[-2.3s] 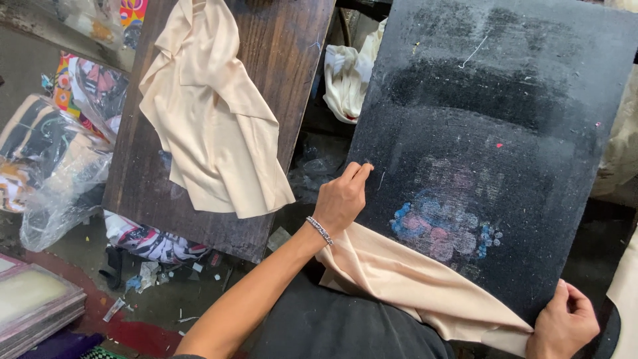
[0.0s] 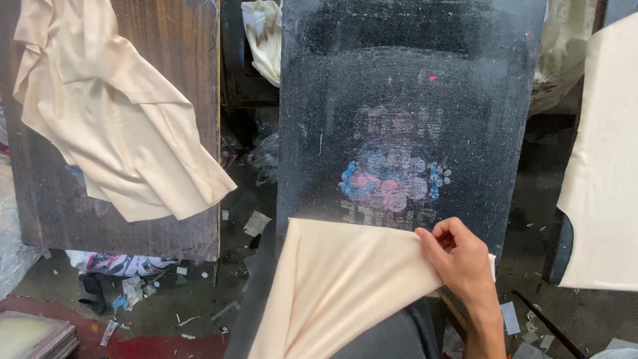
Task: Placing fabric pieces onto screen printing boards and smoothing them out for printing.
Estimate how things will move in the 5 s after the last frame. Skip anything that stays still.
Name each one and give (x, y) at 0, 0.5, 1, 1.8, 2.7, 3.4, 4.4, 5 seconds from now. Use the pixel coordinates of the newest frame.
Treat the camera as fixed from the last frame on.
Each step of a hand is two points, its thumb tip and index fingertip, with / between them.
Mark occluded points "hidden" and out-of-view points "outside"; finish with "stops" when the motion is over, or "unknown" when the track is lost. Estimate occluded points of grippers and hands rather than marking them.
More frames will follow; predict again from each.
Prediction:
cream fabric shirt panel: hidden hidden (337, 277) (350, 254) (341, 252) (343, 252) (347, 250) (335, 219)
right hand: (419, 235)/(433, 244) (404, 218)/(396, 214) (432, 205)/(432, 192) (507, 211)/(493, 200) (461, 189)/(458, 181) (472, 184)/(481, 177) (530, 206)/(523, 205) (384, 256)/(379, 244)

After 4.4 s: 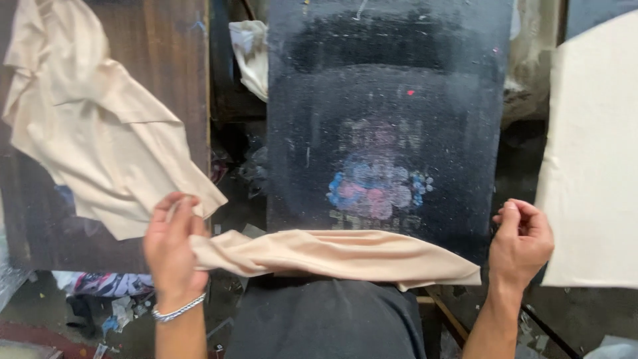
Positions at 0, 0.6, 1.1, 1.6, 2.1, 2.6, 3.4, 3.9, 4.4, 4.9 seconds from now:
cream fabric shirt panel: (339, 255) (328, 230) (401, 220) (372, 192) (381, 150) (373, 141) (376, 147) (384, 151) (380, 143) (379, 139)
left hand: (189, 202)/(181, 197) (143, 96)/(113, 86) (271, 195)/(280, 147) (176, 90)/(193, 85) (232, 27)/outside (265, 34)/(256, 32) (251, 21)/(246, 27) (263, 1)/outside (273, 13)/(267, 9) (263, 6)/(260, 8)
right hand: (510, 205)/(503, 204) (374, 259)/(369, 247) (578, 173)/(587, 167) (577, 165)/(582, 155) (577, 66)/(582, 55) (492, 35)/(508, 32) (541, 25)/(537, 27) outside/(597, 0) (528, 19)/(527, 22) (544, 3)/(546, 15)

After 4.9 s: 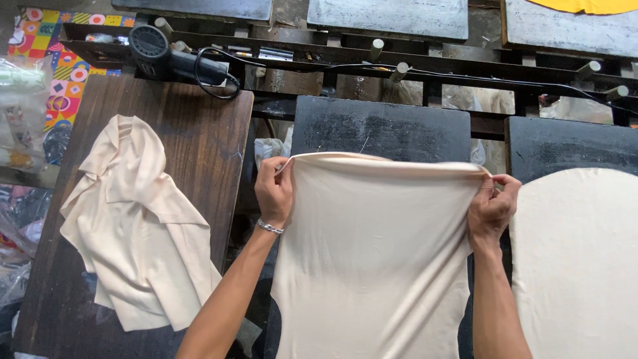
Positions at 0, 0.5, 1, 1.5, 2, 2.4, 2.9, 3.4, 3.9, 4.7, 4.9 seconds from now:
cream fabric shirt panel: (373, 261) (374, 259) (374, 261) (373, 260) (374, 266) (369, 272) (370, 272) (375, 278) (369, 276) (367, 269) (367, 267)
left hand: (292, 160)/(289, 161) (293, 152)/(292, 155) (288, 152)/(287, 155) (351, 151)/(344, 153) (377, 188)/(377, 168) (391, 176)/(395, 155) (463, 307)/(470, 306) (483, 324)/(480, 329) (491, 313)/(497, 299) (491, 305)/(489, 294) (458, 325)/(467, 303)
right hand: (490, 173)/(493, 180) (472, 167)/(477, 174) (476, 170)/(479, 175) (420, 158)/(421, 153) (377, 187)/(385, 171) (457, 245)/(457, 233) outside outside outside outside outside

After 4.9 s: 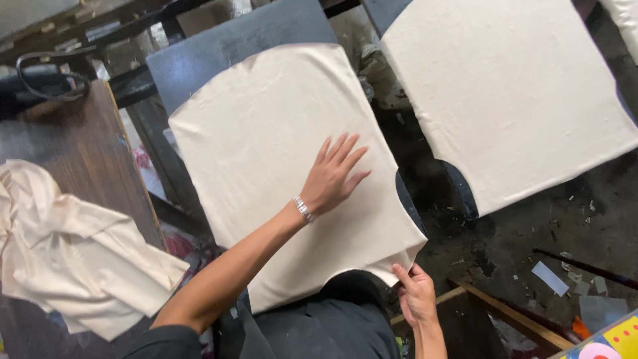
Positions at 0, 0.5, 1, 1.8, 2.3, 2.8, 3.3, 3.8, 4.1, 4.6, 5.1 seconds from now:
cream fabric shirt panel: (291, 175) (293, 180) (295, 185) (295, 185) (294, 181) (251, 176) (247, 179) (240, 182) (240, 182) (241, 184) (272, 185)
left hand: (368, 171)/(367, 148) (368, 315)/(375, 271) outside/(294, 356) (243, 355)/(250, 336) outside/(250, 343) (244, 241)/(252, 241) (220, 230)/(224, 226) (225, 230)/(230, 224) (228, 230)/(232, 223) (237, 237)/(244, 228) (389, 260)/(380, 264)
right hand: (395, 265)/(396, 256) (428, 258)/(437, 247) (321, 249)/(354, 218) (296, 254)/(312, 234) (387, 261)/(387, 275) (284, 272)/(282, 265) (318, 228)/(315, 223) (322, 230)/(323, 227) (321, 227)/(322, 224) (324, 223)/(331, 224) (451, 324)/(457, 334)

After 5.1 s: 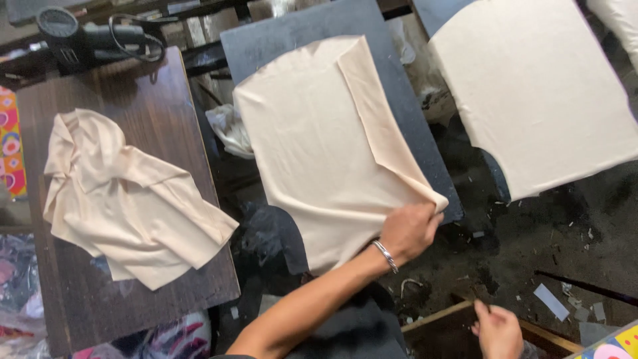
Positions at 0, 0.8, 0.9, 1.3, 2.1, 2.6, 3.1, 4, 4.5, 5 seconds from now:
cream fabric shirt panel: (327, 155) (334, 158) (338, 158) (344, 169) (340, 154) (340, 138) (339, 130) (340, 143) (343, 132) (345, 137)
left hand: (442, 218)/(431, 224) (332, 264)/(339, 267) (336, 265)/(337, 270) (322, 289)/(326, 295) (248, 136)/(237, 142) (244, 100)/(239, 107) (233, 90)/(231, 95) (231, 94)/(231, 99) (270, 168)/(261, 175) (258, 177)/(259, 186)
right hand: (481, 303)/(485, 313) (456, 220)/(458, 224) (467, 222)/(472, 228) (463, 240)/(475, 238) (347, 127)/(348, 113) (387, 47)/(397, 37) (389, 39)/(398, 35) (393, 34)/(398, 48) (416, 115)/(423, 108) (429, 106)/(436, 107)

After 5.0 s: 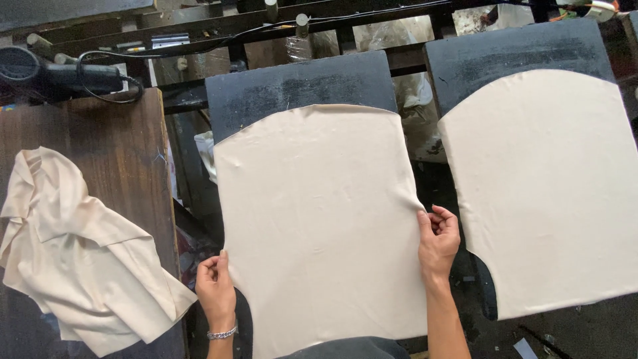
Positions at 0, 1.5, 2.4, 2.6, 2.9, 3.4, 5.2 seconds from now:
cream fabric shirt panel: (323, 229) (321, 227) (313, 216) (314, 216) (313, 215) (325, 220) (315, 241)
left hand: (223, 255)/(224, 261) (231, 274)/(227, 276) (299, 185)/(272, 160) (284, 154)/(256, 133) (243, 132)/(216, 117) (325, 206)/(313, 179) unknown
right hand: (424, 210)/(432, 209) (427, 235)/(431, 242) (306, 186)/(316, 155) (298, 149)/(315, 123) (303, 201)/(311, 167) (341, 187)/(355, 163) (329, 316)/(351, 308)

